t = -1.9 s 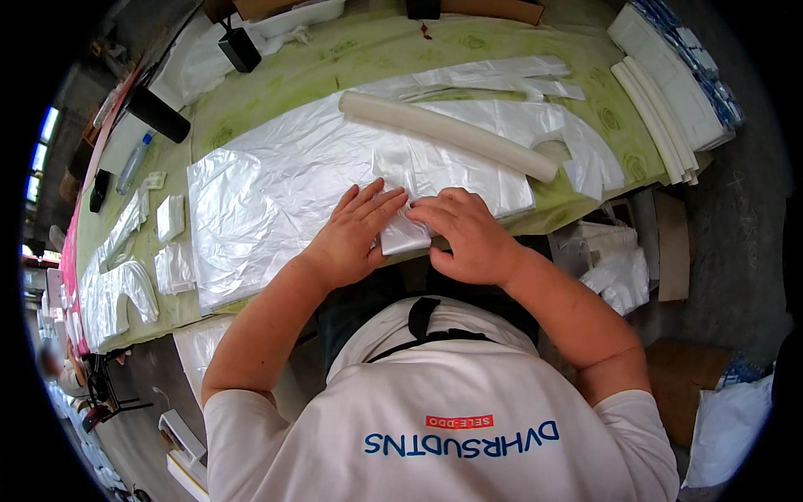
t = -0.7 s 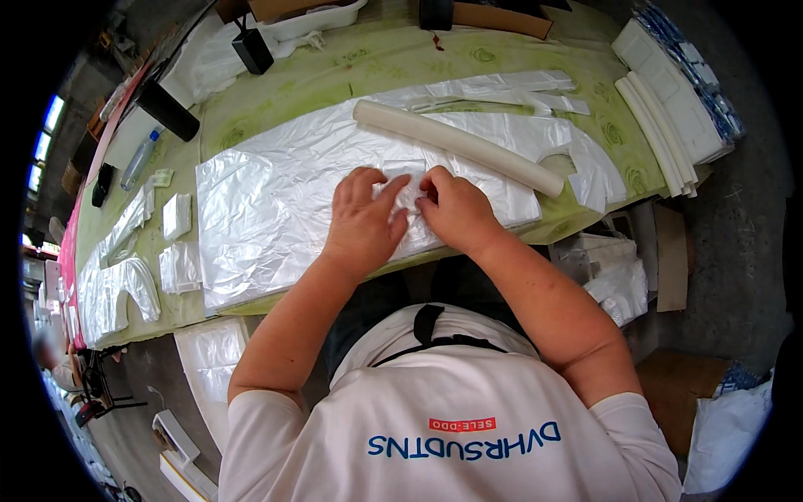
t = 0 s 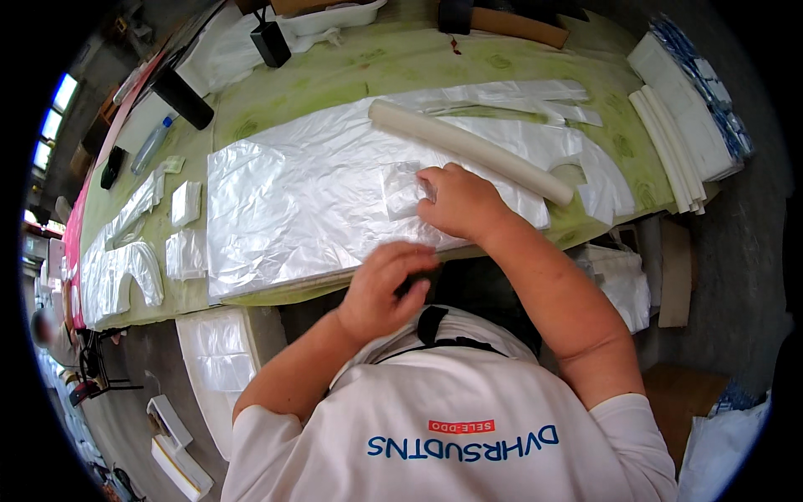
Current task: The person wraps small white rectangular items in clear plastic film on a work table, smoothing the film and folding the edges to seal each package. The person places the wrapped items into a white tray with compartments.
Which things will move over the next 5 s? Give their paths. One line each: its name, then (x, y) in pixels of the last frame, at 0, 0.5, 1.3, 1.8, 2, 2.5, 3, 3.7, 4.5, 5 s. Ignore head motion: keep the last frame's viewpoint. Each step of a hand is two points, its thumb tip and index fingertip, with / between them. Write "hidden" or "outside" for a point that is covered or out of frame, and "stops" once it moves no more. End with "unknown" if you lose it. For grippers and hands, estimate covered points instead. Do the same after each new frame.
folded white plastic packet: (404, 191) (404, 280) (390, 295) (223, 399) (246, 398) (224, 374) (224, 374) (224, 374) hidden hidden
small stack of folded plastic packets: (194, 254) (194, 254) (194, 254) (194, 254) (194, 254) (194, 254) (194, 245) (226, 438) (247, 416) (244, 401)
left hand: (422, 284)/(429, 250) (401, 268)/(419, 261) (365, 323)/(365, 314) (220, 406)/(220, 398) (235, 401)/(235, 392) (182, 355)/(173, 347) (201, 246)/(174, 229) (220, 438)/(218, 427) (247, 421)/(234, 411) (242, 406)/(231, 401)
right hand: (427, 201)/(424, 173) (419, 280)/(409, 250) (431, 282)/(428, 270) (410, 292)/(404, 286) (413, 289)/(408, 282) (392, 297)/(388, 290) (403, 296)/(399, 288) (403, 288)/(398, 283) stops

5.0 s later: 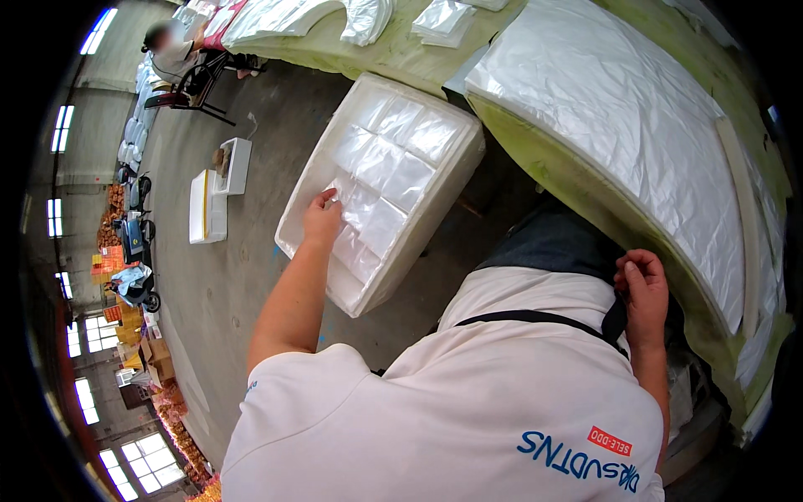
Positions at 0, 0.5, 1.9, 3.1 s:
small stack of folded plastic packets: (443, 21) (443, 21) (443, 21) (466, 22)
left hand: (339, 203)/(330, 192) (337, 203)/(337, 195) (331, 88)/(327, 83) (472, 34)/(452, 25)

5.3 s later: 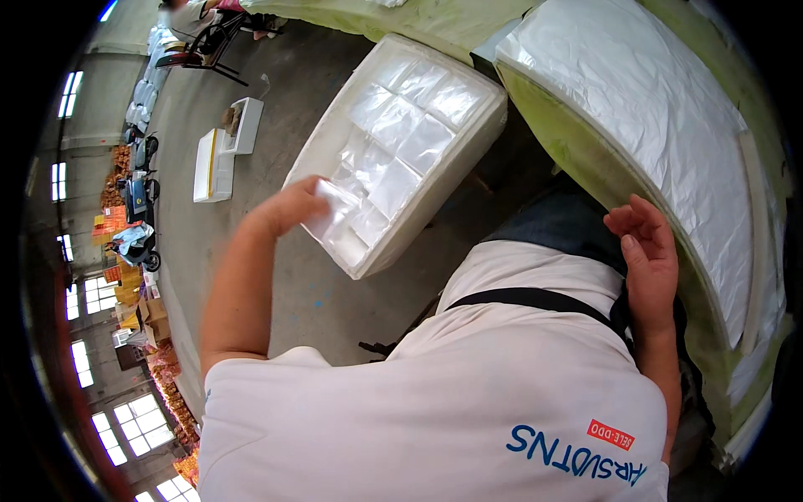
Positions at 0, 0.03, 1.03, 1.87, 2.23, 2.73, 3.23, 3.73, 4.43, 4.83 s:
small stack of folded plastic packets: (333, 208) (340, 214) (352, 199) hidden hidden hidden hidden hidden hidden hidden
thick stack of folded white packets: outside outside outside outside outside (658, 131) (320, 119) (353, 197) (350, 204) (342, 203)
left hand: (327, 209)/(337, 186) (332, 219)/(342, 196) (356, 27)/(350, 20) outside outside (635, 147)/(645, 94) (317, 124)/(326, 102) (352, 212)/(352, 187) (355, 208)/(348, 195) (335, 196)/(338, 188)
right hand: (624, 241)/(630, 196) (623, 242)/(629, 197) (627, 255)/(632, 223) (617, 249)/(619, 222) (643, 255)/(654, 219) (639, 160)/(677, 113) (615, 256)/(622, 205) (614, 269)/(620, 226) stops

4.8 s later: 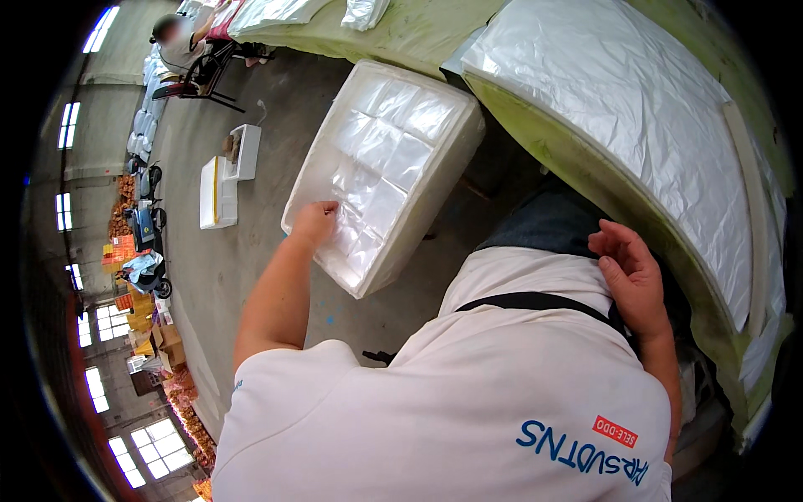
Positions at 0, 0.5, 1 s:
thick stack of folded white packets: (340, 222) (351, 202) (351, 201)
left hand: (332, 216)/(336, 208) (346, 190)/(352, 183) (343, 183)/(347, 173)

